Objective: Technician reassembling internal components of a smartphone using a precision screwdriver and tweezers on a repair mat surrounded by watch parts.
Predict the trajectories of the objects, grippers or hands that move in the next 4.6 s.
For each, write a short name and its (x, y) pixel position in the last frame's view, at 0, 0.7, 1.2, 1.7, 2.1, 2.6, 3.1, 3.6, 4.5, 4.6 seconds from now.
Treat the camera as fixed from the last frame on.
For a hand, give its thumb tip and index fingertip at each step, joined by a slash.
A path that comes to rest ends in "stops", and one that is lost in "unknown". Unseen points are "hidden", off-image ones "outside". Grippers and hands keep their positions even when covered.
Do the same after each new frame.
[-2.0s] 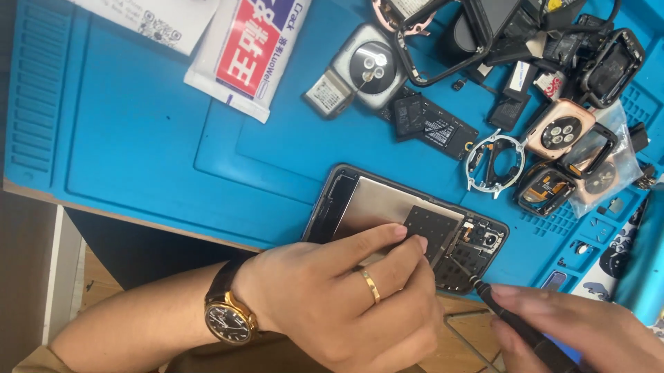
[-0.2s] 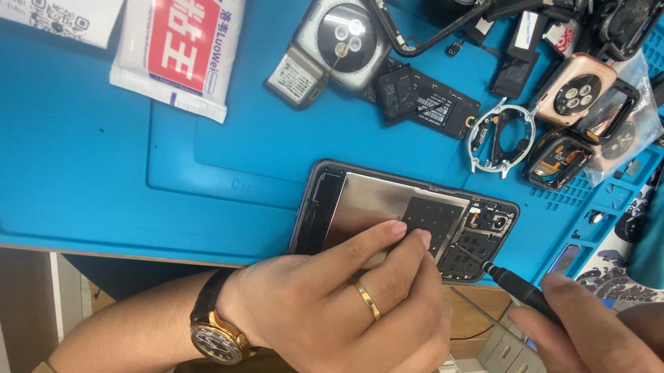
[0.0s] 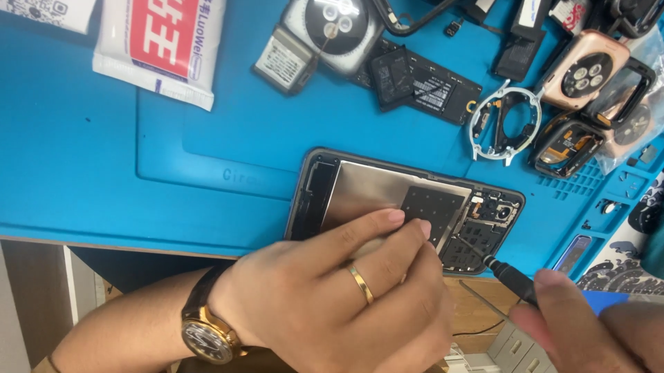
black precision screwdriver: (524, 287) (528, 275) (531, 263) (526, 238) (525, 239) (530, 245) (567, 290) (533, 253) (547, 311) (570, 299)
left hand: (453, 307)/(428, 286) (262, 102)/(273, 99) (410, 236)/(417, 212) (446, 266)/(453, 240) (450, 277)/(458, 234) (453, 281)/(451, 247) (452, 275)/(458, 237) (453, 275)/(456, 240) (270, 179)/(261, 169) (228, 149)/(218, 143)

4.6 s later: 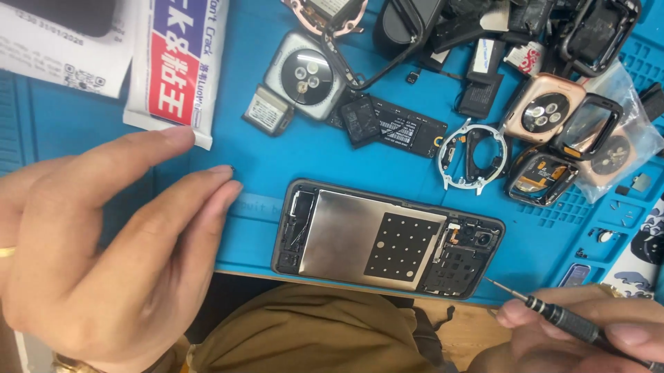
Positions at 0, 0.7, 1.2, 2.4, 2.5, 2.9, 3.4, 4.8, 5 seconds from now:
black precision screwdriver: (569, 322) (467, 330) (463, 331) (518, 352) (509, 353) (474, 335) (466, 324) hidden hidden
thin metal bracket strip: (440, 246) (440, 246) (440, 246) (440, 246) (440, 246) (440, 246) (440, 246) hidden outside
left hand: (227, 172)/(220, 167) (385, 286)/(367, 276) (428, 269)/(433, 268) (456, 279)/(436, 275) (456, 286)/(435, 287) (258, 190)/(244, 209) (184, 184)/(191, 179) outside (365, 369)/(370, 366)
right hand: (615, 366)/(613, 323) (479, 352)/(454, 296) (464, 363)/(450, 300) outside/(502, 322) outside/(485, 319) (477, 360)/(457, 299) (460, 343)/(457, 308) (484, 350)/(497, 342) outside

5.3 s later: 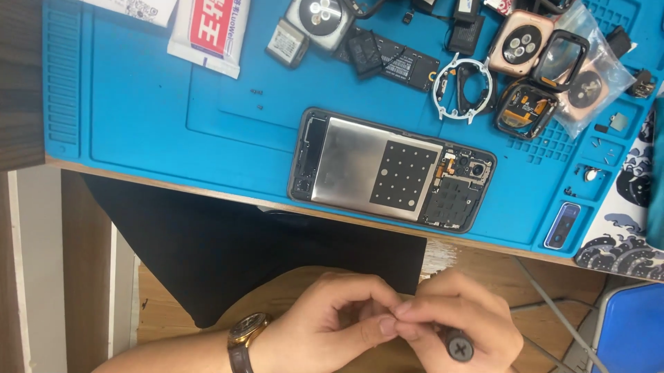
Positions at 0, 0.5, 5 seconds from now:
black precision screwdriver: (456, 344) (433, 328) hidden
thin metal bracket strip: (389, 304) (380, 292) hidden
left hand: (400, 322)/(401, 324) (375, 299)/(374, 310) (451, 184)/(457, 161)
right hand: (392, 315)/(396, 309) (395, 302)/(390, 280) unknown

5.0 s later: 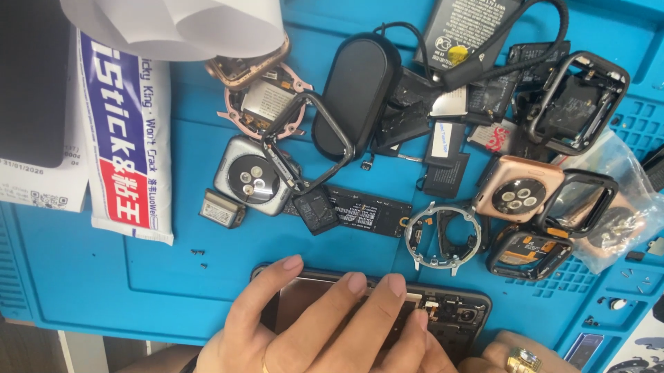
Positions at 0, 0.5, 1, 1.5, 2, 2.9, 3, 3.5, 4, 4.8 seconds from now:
left hand: (415, 346)/(422, 320) (415, 349)/(417, 321) (412, 353)/(423, 315) outside/(426, 330) outside/(427, 324) (404, 341)/outside (388, 349)/outside outside outside outside

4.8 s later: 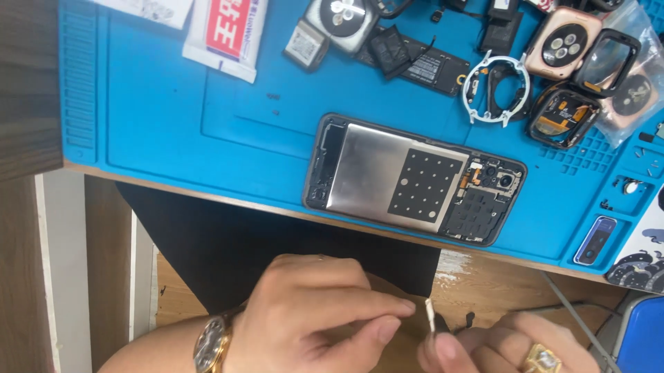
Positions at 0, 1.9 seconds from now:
left hand: (395, 321)/(406, 312) (443, 281)/(457, 273)
right hand: (434, 337)/(453, 349) (488, 286)/(530, 335)

